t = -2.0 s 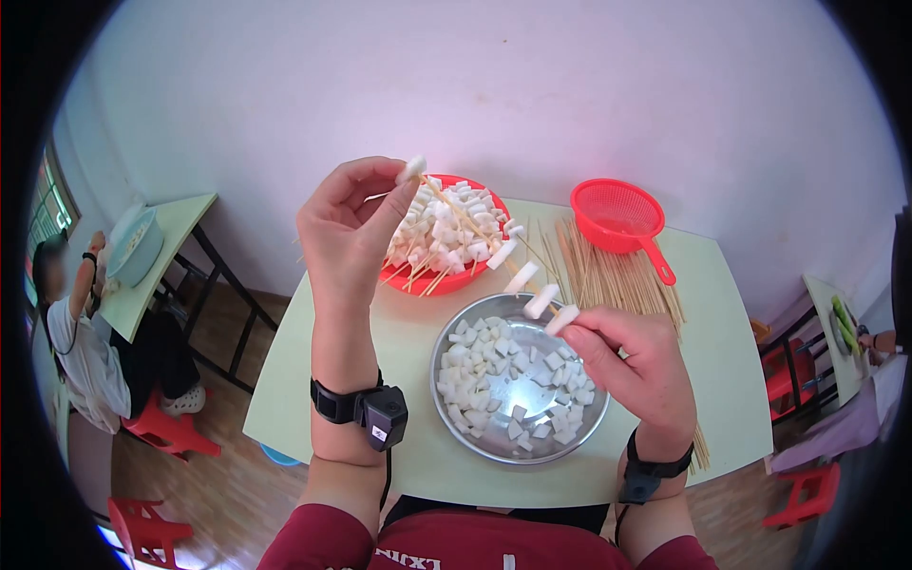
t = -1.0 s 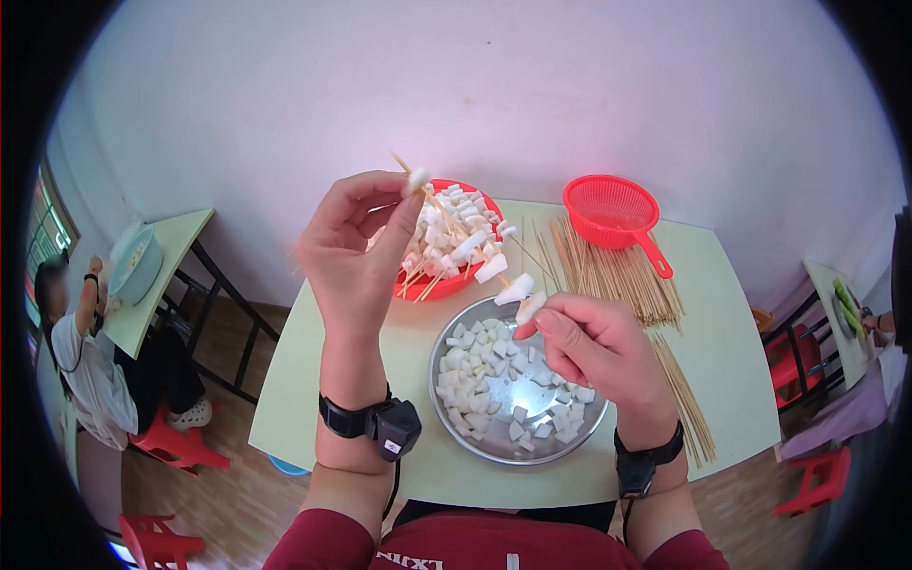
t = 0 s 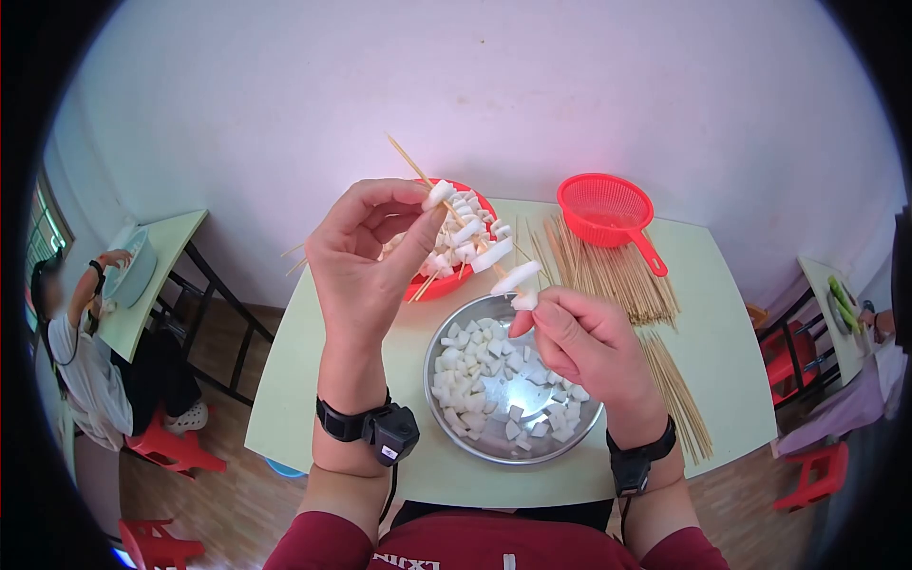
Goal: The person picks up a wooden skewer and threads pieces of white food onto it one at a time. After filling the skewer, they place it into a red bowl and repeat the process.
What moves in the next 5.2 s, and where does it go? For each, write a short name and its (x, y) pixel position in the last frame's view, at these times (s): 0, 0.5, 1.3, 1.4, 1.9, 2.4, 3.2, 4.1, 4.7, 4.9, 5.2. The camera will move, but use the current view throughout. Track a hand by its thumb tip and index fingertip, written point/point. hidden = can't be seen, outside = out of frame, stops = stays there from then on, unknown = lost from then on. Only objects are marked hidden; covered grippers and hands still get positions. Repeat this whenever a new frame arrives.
wooden skewer with white food pieces: (482, 242) (502, 231) (607, 232) (605, 231) (569, 239) (492, 259) (487, 262) (494, 245) (590, 232) (619, 229) (679, 223)
white food piece: (437, 195) (468, 196) (587, 199) (587, 197) (535, 194) (468, 231) (458, 239) (464, 212) (568, 193) (603, 187) (678, 179)
white food piece: hidden hidden hidden (558, 372) (553, 310) (391, 178) (390, 176) (444, 190) (559, 170) (599, 166) (679, 162)
left hand: (435, 214)/(421, 196) (456, 217)/(448, 196) (549, 384)/(565, 371) (547, 379)/(559, 370) (536, 316)/(553, 292) (395, 193)/(379, 170) (391, 189)/(373, 172) (442, 207)/(429, 184) (561, 371)/(571, 355) (555, 358)/(564, 345) (562, 356)/(576, 341)
right hand: (537, 316)/(517, 330) (562, 299)/(545, 305) (641, 289)/(623, 288) (638, 291)/(621, 289) (616, 296)/(603, 296) (560, 326)/(556, 319) (553, 330)/(546, 328) (542, 311)/(529, 314) (675, 264)/(654, 271) (678, 273)/(658, 279) (696, 286)/(678, 283)

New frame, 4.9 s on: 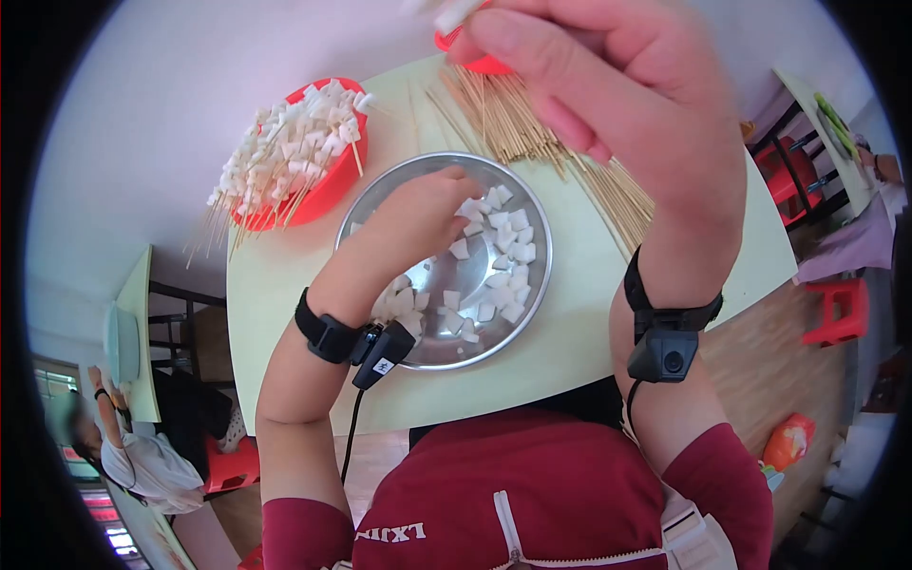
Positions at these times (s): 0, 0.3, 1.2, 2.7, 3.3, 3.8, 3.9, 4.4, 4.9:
wooden skewer with white food pieces: (326, 24) outside (257, 150) (238, 163) (248, 145) (370, 9) (376, 3) (336, 47) (259, 161)
white food piece: (254, 1) outside (230, 143) (211, 145) (220, 127) outside outside (268, 22) (208, 148)
white food piece: outside hidden (206, 137) (186, 143) (196, 123) outside outside (232, 15) (185, 153)
white food piece: hidden hidden (174, 125) (163, 134) (174, 124) outside outside (207, 17) hidden
white food piece: hidden hidden hidden hidden hidden hidden hidden (388, 184) (158, 140)
left hand: (466, 222)/(474, 202) (468, 219)/(481, 194) (160, 145)/(173, 114) (168, 149)/(159, 132) (173, 142)/(171, 121) (460, 237)/(473, 211) (466, 229)/(472, 211) (373, 216)/(369, 193) (148, 168)/(154, 146)
right hand: (496, 28)/(469, 57) (531, 30)/(505, 45) (349, 189)/(352, 181) (306, 217)/(307, 208) (321, 180)/(325, 181) (477, 67)/(469, 75) (489, 66)/(484, 82) (424, 102)/(418, 96) (347, 209)/(352, 196)

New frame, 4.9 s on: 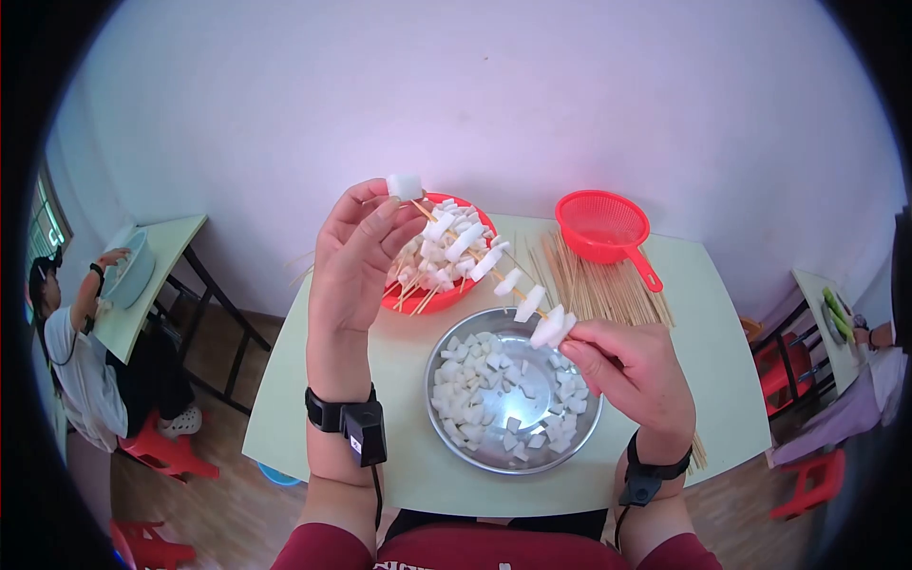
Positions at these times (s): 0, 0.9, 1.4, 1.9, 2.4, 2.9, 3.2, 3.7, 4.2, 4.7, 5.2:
wooden skewer with white food pieces: (507, 282) (506, 281) (502, 284) (503, 287) (495, 279) (486, 286) (486, 289) (476, 288) (472, 286) (475, 269) (496, 209)
white food piece: (465, 241) (463, 238) (459, 241) (458, 245) (442, 243) (437, 242) (440, 243) (438, 241) (428, 242) hidden hidden
white food piece: (439, 227) (441, 219) (432, 225) (432, 227) (424, 218) (417, 220) (419, 223) (409, 227) (404, 219) hidden hidden
white food piece: (405, 187) (407, 193) (402, 191) (399, 192) (389, 192) (387, 192) (392, 196) (390, 198) (391, 198) (360, 181) (439, 144)
left hand: (386, 202)/(390, 184) (402, 209)/(395, 186) (394, 210)/(389, 186) (392, 212)/(381, 187) (385, 216)/(373, 193) (383, 220)/(369, 195) (385, 225)/(373, 200) (380, 225)/(369, 201) (382, 225)/(371, 200) (356, 202)/(345, 183) (270, 198)/(263, 178)
right hand: (571, 348)/(567, 340) (567, 348)/(562, 338) (566, 351)/(558, 338) (567, 353)/(562, 342) (556, 345)/(550, 334) (549, 342)/(538, 344) (548, 351)/(534, 363) (534, 347)/(521, 362) (528, 343)/(507, 365) (556, 339)/(540, 351) (549, 282)/(534, 306)

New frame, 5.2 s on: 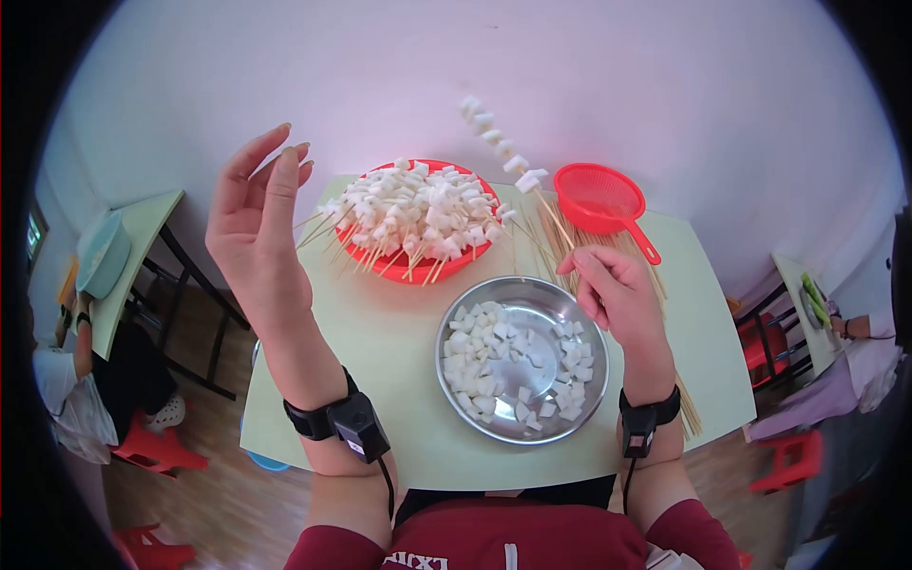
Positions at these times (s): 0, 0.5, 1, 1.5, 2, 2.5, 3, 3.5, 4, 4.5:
wooden skewer with white food pieces: (527, 178) (478, 200) (443, 187) hidden hidden hidden hidden hidden hidden hidden
wooden skewer: hidden hidden hidden hidden hidden hidden (663, 365) (650, 389) (618, 394) (606, 357)
left hand: (290, 156)/(279, 133) (180, 199)/(187, 172) (148, 228)/(152, 194) (146, 231)/(149, 195) (251, 194)/(280, 149) (593, 357)/(610, 339) (585, 374)/(603, 354) (562, 407)/(577, 400) (571, 389)/(581, 381) (576, 265)/(577, 247)
right hand: (580, 253)/(563, 277) (502, 211)/(507, 233) (467, 191)/(475, 209) (413, 208)/(456, 214) (683, 357)/(681, 361) (693, 389)/(693, 388) (684, 393)/(688, 392) (662, 429)/(662, 426) (630, 434)/(626, 430) (628, 425)/(619, 402)

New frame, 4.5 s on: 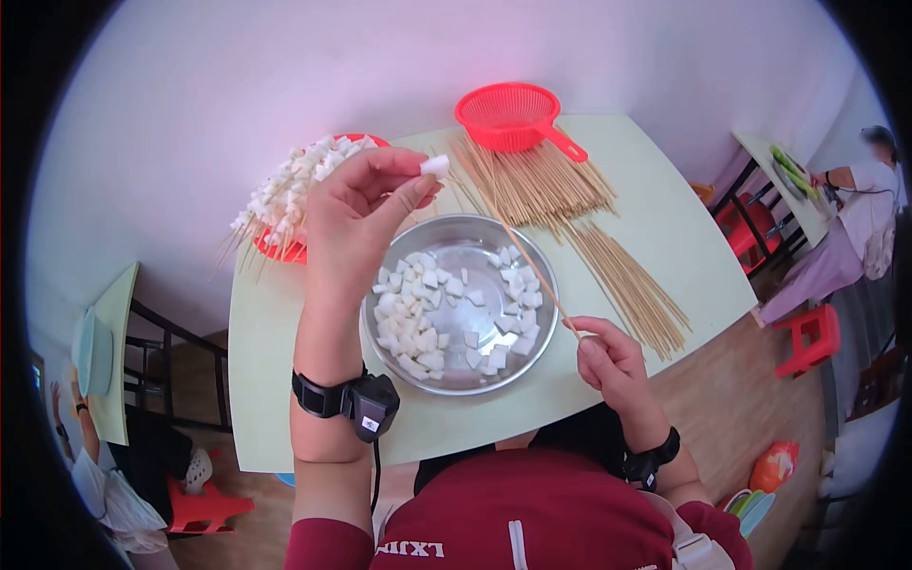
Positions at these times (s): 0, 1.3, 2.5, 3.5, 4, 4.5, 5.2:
wooden skewer: (537, 275) (514, 271) (524, 212) (580, 301) (556, 299) (499, 270) (491, 274)
white food piece: (435, 167) (457, 174) (552, 255) (601, 339) (587, 351) (546, 335) (537, 335)
white food piece: hidden hidden hidden hidden (425, 183) (389, 166) (400, 168)
left hand: (426, 182)/(424, 163) (447, 199)/(437, 178) (531, 274)/(534, 259) (499, 322)/(508, 309) (424, 196)/(418, 179) (383, 184)/(364, 154) (391, 182)/(371, 169)
right hand: (585, 347)/(567, 323) (561, 342)/(543, 316) (555, 273)/(548, 270) (610, 344)/(600, 345) (588, 357)/(582, 356) (555, 349)/(550, 344) (548, 347)/(537, 346)

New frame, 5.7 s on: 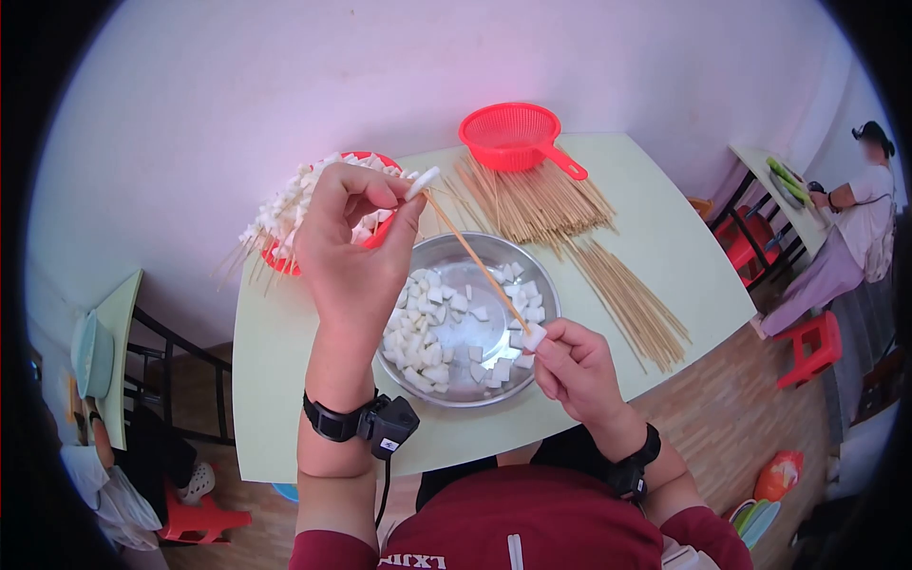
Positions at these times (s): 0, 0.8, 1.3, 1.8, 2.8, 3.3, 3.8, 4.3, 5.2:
wooden skewer: (492, 281) (492, 265) (482, 245) (496, 243) (506, 233) (609, 244) (590, 272) (570, 265) (530, 295)
white food piece: (533, 336) (512, 305) (506, 293) (516, 284) (520, 273) (613, 277) (598, 307) (585, 314) (560, 342)
white food piece: (422, 182) (439, 200) (447, 189) (487, 214) (517, 247) (610, 253) (595, 284) (578, 291) (551, 323)
white food piece: hidden hidden hidden hidden hidden hidden hidden (514, 333) (470, 213)
left hand: (413, 200)/(388, 202) (428, 205)/(407, 213) (435, 204)/(423, 186) (470, 224)/(465, 209) (504, 256)/(498, 244) (518, 336)/(534, 313) (507, 347)/(521, 333) (502, 337)/(513, 329) (466, 224)/(462, 210)
right hand: (542, 345)/(529, 350) (519, 313)/(503, 322) (510, 306)/(500, 305) (525, 294)/(506, 305) (529, 283)/(513, 289) (618, 286)/(601, 293) (604, 314)/(589, 321) (589, 320)/(575, 327) (565, 350)/(557, 351)

